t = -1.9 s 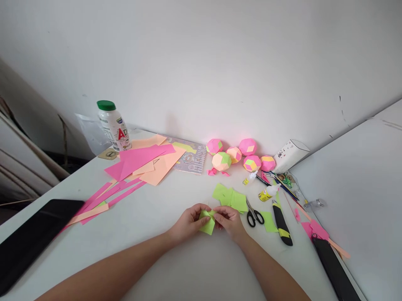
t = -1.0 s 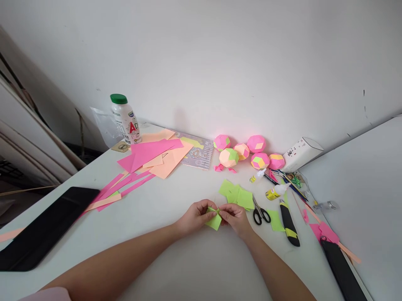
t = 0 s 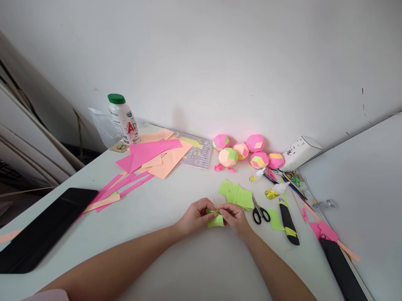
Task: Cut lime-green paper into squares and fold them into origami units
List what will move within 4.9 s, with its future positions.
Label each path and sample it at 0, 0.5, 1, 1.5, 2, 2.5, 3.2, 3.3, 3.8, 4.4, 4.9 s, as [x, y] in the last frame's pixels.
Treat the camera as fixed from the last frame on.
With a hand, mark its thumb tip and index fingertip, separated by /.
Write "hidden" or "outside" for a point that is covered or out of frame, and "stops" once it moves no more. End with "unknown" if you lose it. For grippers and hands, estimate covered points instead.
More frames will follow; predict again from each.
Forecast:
left hand: [218, 214]/[215, 213] [217, 211]/[221, 212] [217, 210]/[220, 211] [217, 210]/[222, 212] [217, 212]/[223, 212] [215, 211]/[219, 208] [217, 212]/[218, 215] [217, 211]/[217, 216] [217, 215]/[216, 220] [215, 209]/[202, 219] [216, 218]/[211, 219]
right hand: [221, 210]/[217, 210] [217, 214]/[218, 211] [219, 212]/[219, 214] [219, 211]/[221, 215] [219, 211]/[223, 213] [219, 211]/[219, 212] [218, 213]/[219, 215] [218, 213]/[220, 215] [217, 216]/[220, 220] [218, 216]/[225, 226] [217, 219]/[224, 227]

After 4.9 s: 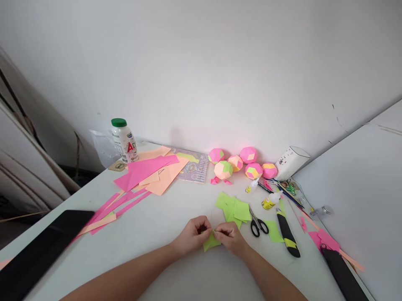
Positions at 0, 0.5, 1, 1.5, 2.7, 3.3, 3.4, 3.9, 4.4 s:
small lime-green origami paper: [212, 241] [214, 242] [215, 239] [214, 232] [214, 226] [212, 225] stops
left hand: [213, 232]/[208, 233] [212, 233]/[206, 234] [214, 223]/[201, 233] [215, 226]/[207, 230] [212, 221]/[207, 224] [210, 219]/[204, 218] [211, 221]/[205, 220] [213, 225]/[213, 221] [213, 224]/[214, 220]
right hand: [213, 233]/[221, 242] [217, 234]/[222, 241] [218, 230]/[222, 237] [217, 226]/[216, 233] [217, 226]/[218, 231] [216, 224]/[216, 228] [217, 223]/[215, 225] stops

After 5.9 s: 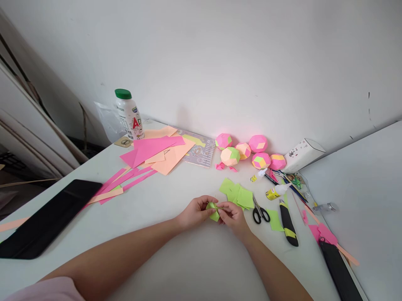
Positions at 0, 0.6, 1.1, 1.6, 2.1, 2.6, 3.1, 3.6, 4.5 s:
left hand: [219, 209]/[218, 203] [220, 212]/[219, 207] [220, 212]/[219, 206] [219, 211]/[218, 206] [220, 211]/[219, 209] [219, 213]/[219, 208] [218, 209]/[218, 211] stops

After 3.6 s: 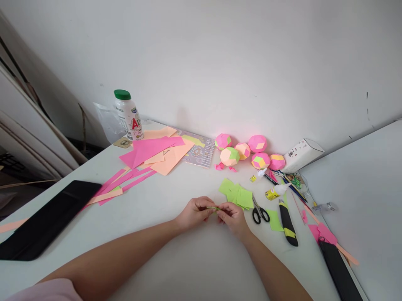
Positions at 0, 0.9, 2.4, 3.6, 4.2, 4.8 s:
left hand: [217, 209]/[219, 211] [218, 211]/[219, 214] [216, 212]/[212, 213] [215, 214]/[213, 217] [217, 208]/[213, 202] [217, 205]/[215, 196]
right hand: [217, 211]/[217, 210] [217, 212]/[218, 212] [217, 212]/[220, 215] [218, 215]/[222, 217] [222, 209]/[224, 210] [225, 210]/[222, 212]

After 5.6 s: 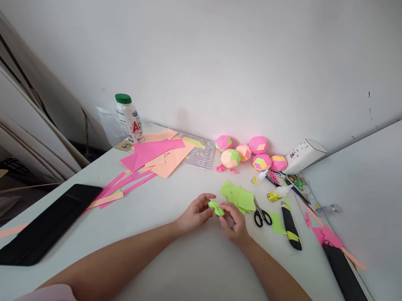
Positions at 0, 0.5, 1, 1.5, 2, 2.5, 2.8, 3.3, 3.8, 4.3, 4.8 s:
small lime-green origami paper: [217, 208] [217, 210] [215, 210] [215, 215] [214, 217] [215, 210] [215, 212] [216, 215] [217, 211] stops
left hand: [216, 208]/[216, 199] [216, 209]/[217, 200] [217, 208]/[218, 204] [216, 204]/[217, 210] [218, 209]/[218, 209] [215, 211]/[218, 204] [215, 213]/[219, 204] [217, 215]/[223, 208] [217, 212]/[220, 207] [216, 214]/[225, 211] [217, 220]/[223, 210]
right hand: [223, 217]/[220, 208] [226, 212]/[220, 208] [220, 216]/[217, 213] [221, 221]/[216, 211] [221, 219]/[210, 216] [220, 217]/[211, 216] [220, 213]/[218, 216] [218, 215]/[218, 215] [220, 211]/[220, 210] [220, 212]/[221, 216] [222, 211]/[223, 213]

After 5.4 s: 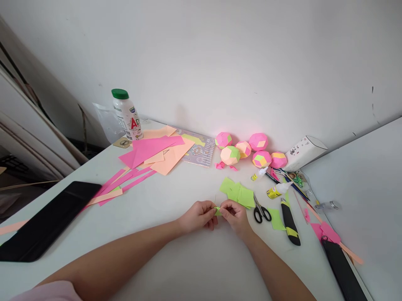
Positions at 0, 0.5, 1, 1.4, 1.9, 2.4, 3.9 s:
left hand: [219, 209]/[216, 217] [221, 210]/[218, 218] [218, 217]/[218, 216] [218, 216]/[217, 213] [219, 215]/[219, 210] [219, 209]/[215, 208] [219, 202]/[219, 204]
right hand: [220, 208]/[223, 212] [219, 208]/[222, 213] [218, 210]/[219, 211] [218, 215]/[218, 218] [218, 218]/[219, 220] [221, 209]/[225, 208] [216, 213]/[219, 215]

